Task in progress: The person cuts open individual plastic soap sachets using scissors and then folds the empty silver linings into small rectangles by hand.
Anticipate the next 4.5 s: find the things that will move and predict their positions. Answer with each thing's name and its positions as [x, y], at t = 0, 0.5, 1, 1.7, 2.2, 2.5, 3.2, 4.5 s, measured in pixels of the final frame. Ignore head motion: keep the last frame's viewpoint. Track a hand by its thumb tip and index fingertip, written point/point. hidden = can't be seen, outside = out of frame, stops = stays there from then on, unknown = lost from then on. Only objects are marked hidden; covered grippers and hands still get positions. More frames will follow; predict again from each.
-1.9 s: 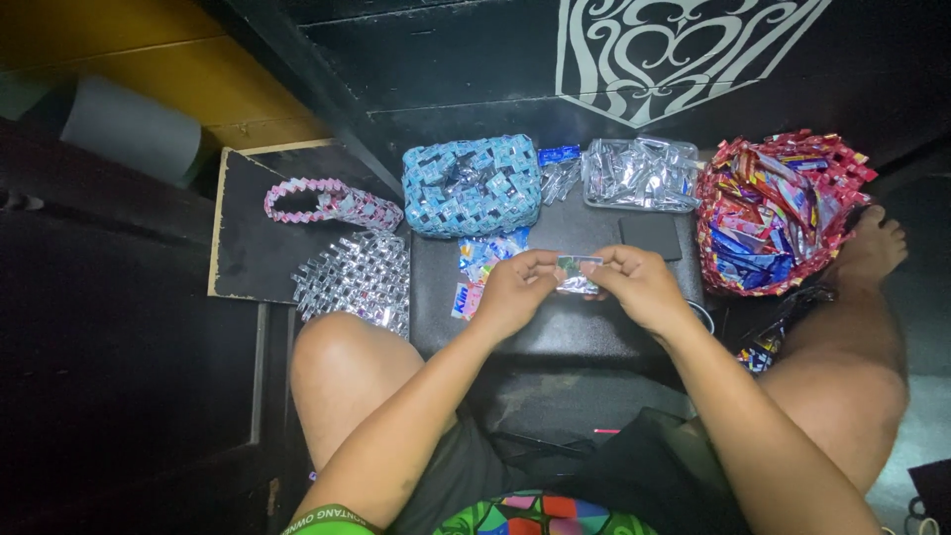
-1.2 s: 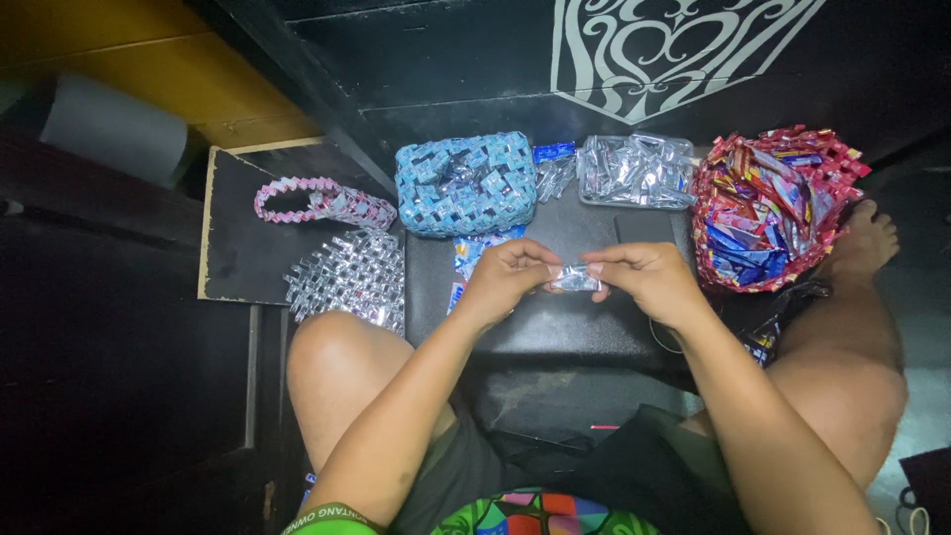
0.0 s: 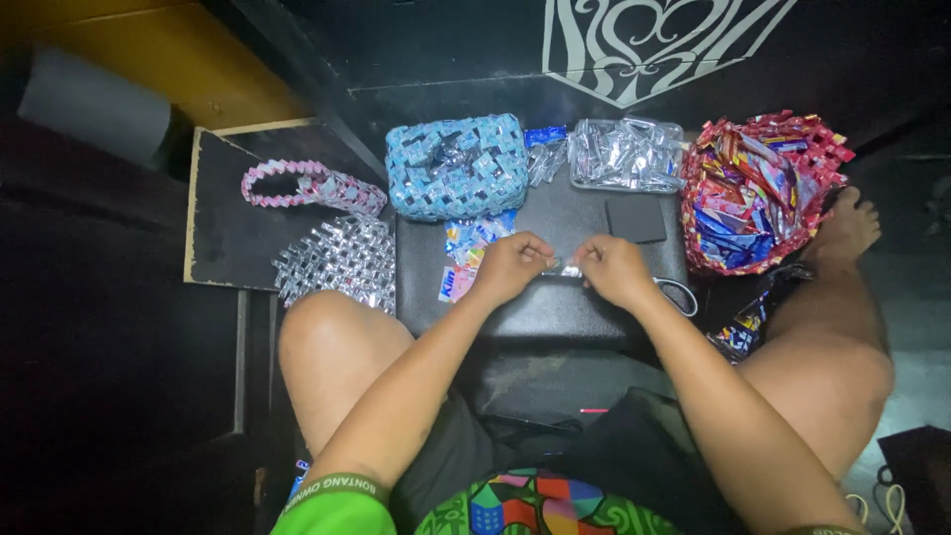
small silver sachet lining: [560, 269] [575, 260] [554, 271] [545, 282] [550, 284] [554, 284] [556, 283] [553, 274]
left hand: [545, 264]/[548, 256] [514, 291]/[523, 268] [527, 279]/[519, 262] [536, 273]/[537, 264] [543, 273]/[544, 268] [536, 273]/[543, 275] [545, 276]/[546, 276] [550, 275]/[546, 266]
right hand: [582, 263]/[577, 262] [592, 271]/[589, 273] [566, 278]/[564, 269] [555, 291]/[557, 281] [562, 289]/[558, 279] [567, 288]/[565, 284] [571, 288]/[567, 285] [558, 304]/[557, 291]

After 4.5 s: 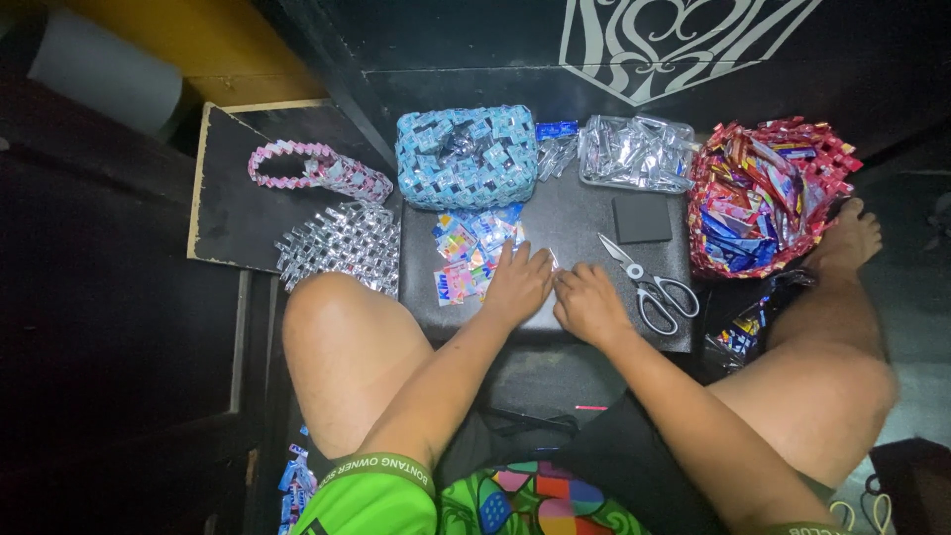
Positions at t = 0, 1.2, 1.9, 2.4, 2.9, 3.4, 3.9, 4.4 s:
black square block: [642, 218] [615, 226] [637, 225] [651, 225] [665, 215] [685, 248] [659, 279] [624, 236]
right hand: [558, 298]/[557, 285] [617, 238]/[623, 206] [677, 200]/[682, 213] [674, 204]/[673, 190] [693, 178]/[688, 155] [676, 208]/[666, 207] [630, 260]/[642, 249] [606, 193]/[613, 175]

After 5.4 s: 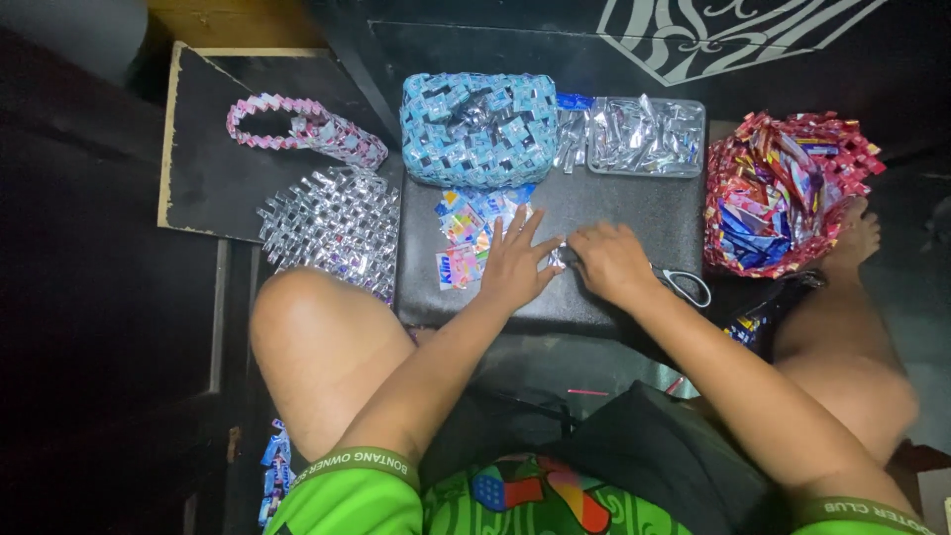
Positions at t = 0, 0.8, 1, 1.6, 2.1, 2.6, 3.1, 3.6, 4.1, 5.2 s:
small silver sachet lining: [556, 256] [554, 254] [555, 253] [557, 254] [552, 253] [551, 248] [551, 244] [548, 236] [548, 240] [563, 225]
black square block: [580, 256] [575, 248] [577, 248] [580, 247] [570, 237] [572, 239] [568, 244] [565, 266] [607, 251] [646, 219]
left hand: [557, 268]/[559, 238] [556, 290]/[559, 264] [556, 291]/[559, 265] [552, 292]/[560, 264] [550, 295]/[559, 265] [550, 293]/[559, 264] [540, 274]/[547, 255] [539, 236]/[548, 231] [541, 238]/[535, 232] [564, 245]/[549, 220]
right hand: [582, 263]/[569, 239] [581, 254]/[569, 230] [583, 253]/[570, 232] [586, 235]/[573, 223] [580, 232]/[570, 226] [581, 236]/[570, 232] [581, 251]/[569, 246] [580, 273]/[562, 261] [614, 264]/[622, 240] [583, 225]/[584, 213]

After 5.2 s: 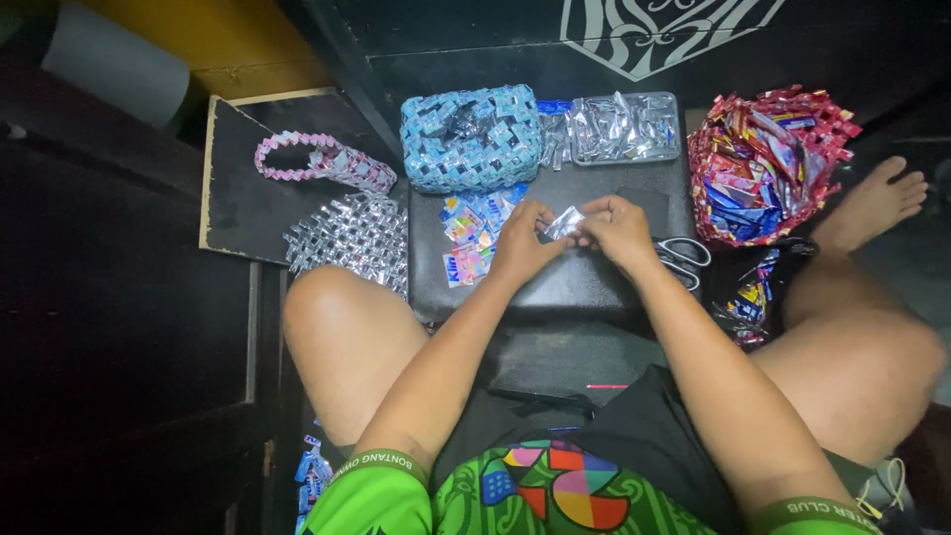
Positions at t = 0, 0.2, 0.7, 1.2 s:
small silver sachet lining: [563, 226] [564, 233] [553, 251] [552, 254]
left hand: [565, 244]/[548, 221] [555, 252]/[547, 238] [537, 256]/[542, 254] [536, 257]/[536, 254]
right hand: [583, 224]/[584, 213] [585, 231]/[584, 224] [569, 260]/[564, 257] [572, 259]/[568, 258]

